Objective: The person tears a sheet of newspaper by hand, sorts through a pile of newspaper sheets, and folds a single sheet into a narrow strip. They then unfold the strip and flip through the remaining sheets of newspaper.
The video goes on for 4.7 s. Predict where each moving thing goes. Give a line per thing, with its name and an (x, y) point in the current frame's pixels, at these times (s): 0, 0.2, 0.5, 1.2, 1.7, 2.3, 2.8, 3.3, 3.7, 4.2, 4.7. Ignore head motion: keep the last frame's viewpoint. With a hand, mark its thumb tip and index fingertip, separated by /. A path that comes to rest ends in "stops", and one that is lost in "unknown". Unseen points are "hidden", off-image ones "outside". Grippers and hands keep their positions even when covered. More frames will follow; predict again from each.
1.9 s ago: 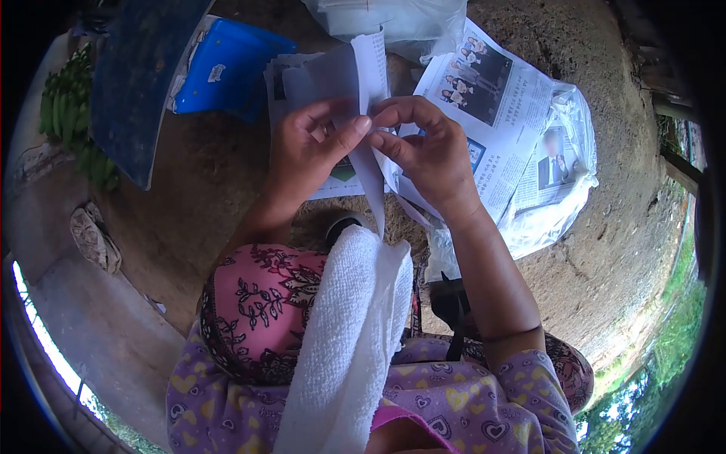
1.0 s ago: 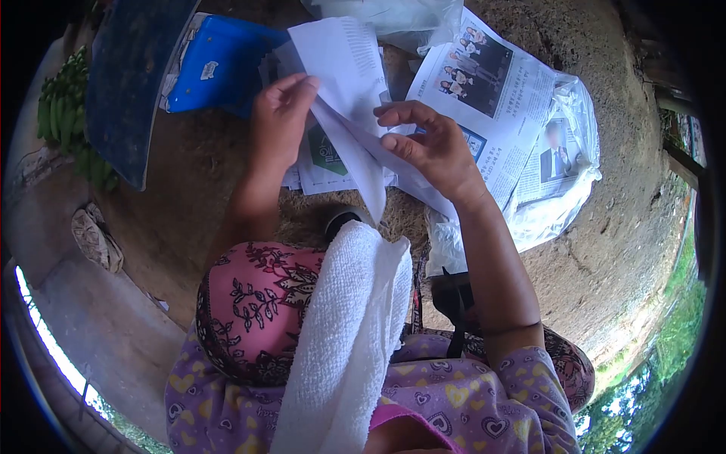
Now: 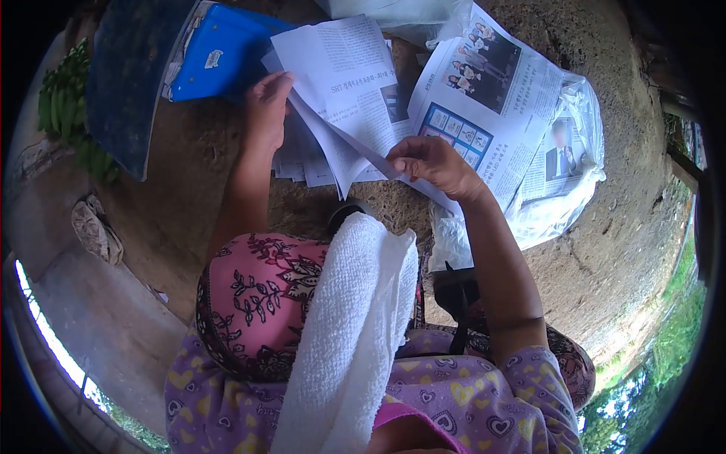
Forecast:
bundle of newspaper pieces with colorful ad: (335, 131) (334, 131) (334, 131) (330, 130) (255, 138) (217, 155) (286, 97) (310, 117) (312, 121) (306, 125) (305, 126)
newspaper piece with text columns: (346, 79) (345, 79) (345, 79) (343, 81) (339, 88) (324, 111) (339, 92) stops
left hand: (290, 74)/(291, 70) (290, 75)/(293, 71) (291, 74)/(291, 71) (286, 72)/(292, 72) (217, 133)/(221, 119) (190, 184)/(193, 166) (277, 119)/(238, 76) (314, 135)/(302, 100) (321, 135)/(307, 106) (314, 131)/(305, 109) (309, 128)/(302, 106)
right hand: (393, 166)/(390, 161) (393, 164)/(390, 159) (392, 159)/(389, 159) (393, 154)/(392, 151) (377, 133)/(380, 127) (319, 153)/(325, 148) (341, 128)/(346, 90) (328, 155)/(331, 111) (323, 166)/(332, 115) (324, 154)/(325, 119) (321, 153)/(323, 120)

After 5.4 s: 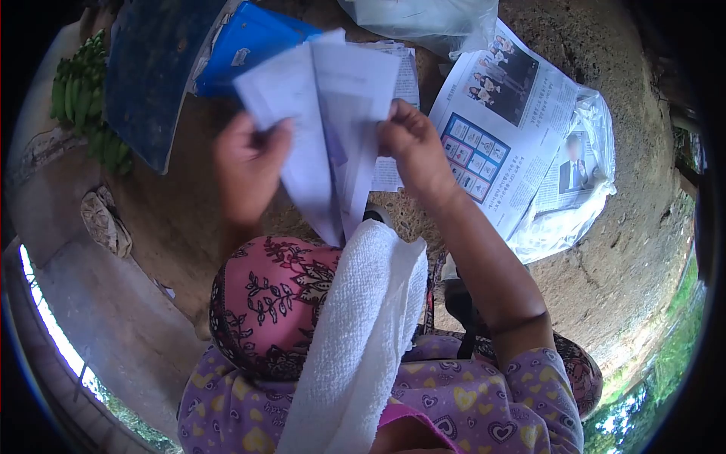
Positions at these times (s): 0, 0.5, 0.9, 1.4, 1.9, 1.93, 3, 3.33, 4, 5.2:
bundle of newspaper pieces with colorful ad: (297, 131) (201, 123) (326, 101) (330, 131) (265, 138) (267, 136) (334, 138) (331, 145) (337, 143) (360, 135)
newspaper piece with woman in purple: (354, 125) (350, 129) (364, 96) (364, 96) hidden hidden hidden hidden hidden hidden
newspaper piece with field photo and woman in blue: hidden hidden hidden hidden (353, 127) (353, 127) (371, 104) stops
left hand: (288, 124)/(284, 105) (155, 164)/(145, 139) (333, 118)/(332, 102) (321, 112)/(330, 111) (244, 126)/(249, 114) (251, 124)/(256, 113) (329, 124)/(330, 113) (333, 125)/(331, 111) (342, 120)/(338, 106) (354, 133)/(353, 123)
right hand: (378, 124)/(376, 126) (403, 106)/(408, 105) (351, 136)/(354, 109) (347, 131)/(347, 113) (396, 101)/(396, 97) (399, 98)/(401, 92) (341, 143)/(344, 110) (335, 147)/(338, 110) (349, 140)/(348, 109) (368, 148)/(365, 122)

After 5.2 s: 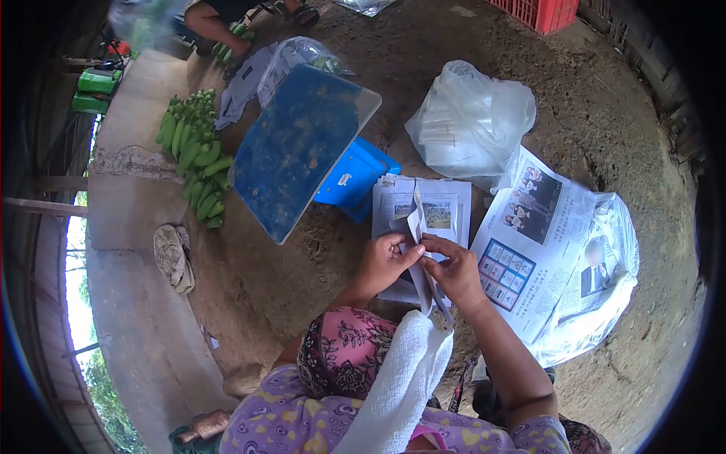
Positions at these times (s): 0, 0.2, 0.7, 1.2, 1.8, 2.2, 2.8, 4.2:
bundle of newspaper pieces with colorful ad: (420, 252) (422, 260) (421, 260) (415, 244) (412, 236) (411, 236) (412, 237) (419, 239)
left hand: (416, 250)/(416, 243) (418, 249)/(420, 242) (414, 244)/(415, 238) (396, 235)/(394, 240) (401, 241)/(394, 235) (409, 242)/(408, 232) (409, 247)/(408, 236) (416, 253)/(420, 243)
right hand: (423, 261)/(423, 243) (425, 259)/(427, 244) (421, 257)/(424, 242) (437, 245)/(438, 233) (430, 241)/(432, 225) (419, 235)/(416, 213) (419, 240)/(417, 217) (425, 246)/(426, 220)

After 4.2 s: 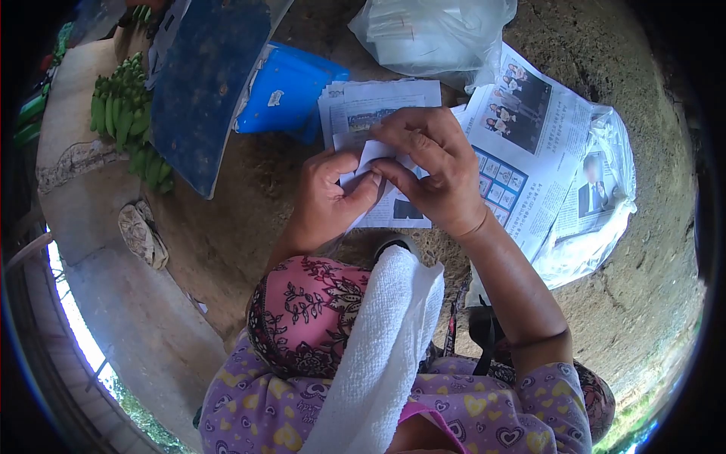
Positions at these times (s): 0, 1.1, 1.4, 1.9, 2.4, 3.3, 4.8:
bundle of newspaper pieces with colorful ad: (374, 159) (379, 159) (381, 161) (380, 169) (390, 179) (401, 192) (403, 195)
left hand: (375, 177)/(378, 164) (374, 173)/(377, 160) (375, 172)/(376, 159) (372, 159)/(380, 159) (386, 160)/(395, 161) (369, 157)/(379, 157) (383, 175)/(385, 159)
right hand: (386, 168)/(380, 131) (383, 172)/(392, 136) (385, 176)/(392, 141) (405, 171)/(391, 157) (413, 189)/(405, 176) (397, 182)/(401, 158) (403, 184)/(402, 161)

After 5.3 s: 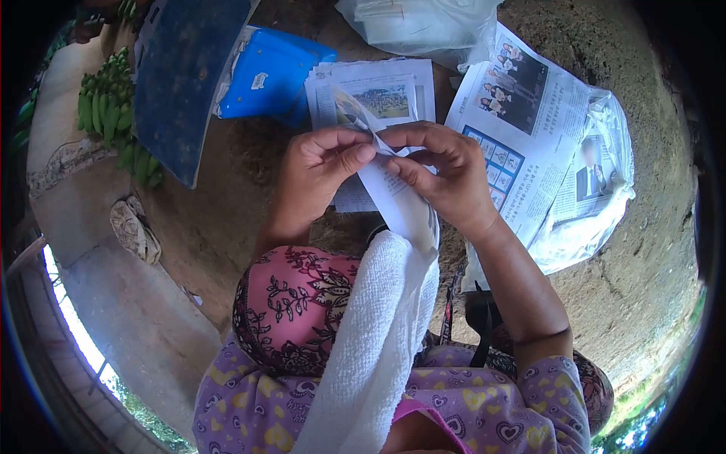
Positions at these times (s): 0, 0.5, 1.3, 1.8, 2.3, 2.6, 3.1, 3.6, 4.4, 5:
bundle of newspaper pieces with colorful ad: (388, 176) (385, 172) (386, 173) (378, 176) (337, 169) (248, 196) (381, 157) (380, 154) (369, 160) (366, 161)
newspaper piece with dark shield ad: hidden hidden hidden (414, 176) (395, 158) (307, 192) (400, 135) (369, 132) stops
left hand: (367, 148)/(372, 143) (366, 151)/(368, 144) (369, 153)/(371, 146) (363, 149)/(364, 144) (284, 172)/(287, 157) (214, 234)/(221, 198) (366, 120)/(369, 118) (363, 123)/(347, 84) (364, 131)/(357, 106) (359, 133)/(352, 134)
right hand: (390, 164)/(386, 140) (395, 151)/(385, 140) (396, 150)/(386, 141) (404, 141)/(398, 139) (391, 138)/(396, 132) (317, 182)/(316, 174) (406, 95)/(410, 95) (369, 129)/(373, 109) (375, 155)/(370, 136) (383, 148)/(378, 133)

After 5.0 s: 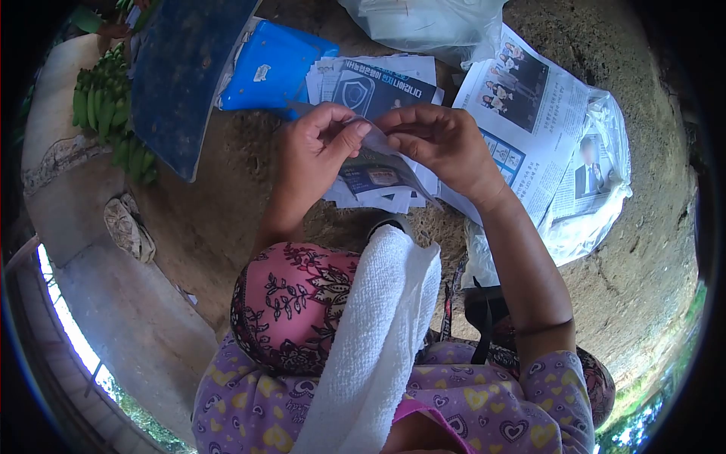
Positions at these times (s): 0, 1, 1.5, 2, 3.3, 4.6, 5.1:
bundle of newspaper pieces with colorful ad: (372, 153) (370, 147) (388, 154) (380, 144) (374, 138) (362, 130) (362, 130)
large newspaper with group photo and blue grid: (513, 131) (513, 131) (513, 131) (513, 131) (507, 130) (551, 153) (550, 185)
left hand: (366, 125)/(358, 126) (350, 110)/(324, 81) (350, 122)/(351, 116) (341, 117)/(335, 122) (346, 132)/(325, 112) (457, 134)/(469, 139) (451, 125)/(441, 119)
right hand: (391, 141)/(385, 125) (408, 120)/(399, 118) (468, 96)/(458, 96) (442, 105)/(439, 106) (552, 145)/(575, 149) (581, 203)/(574, 194) (613, 179)/(621, 178)

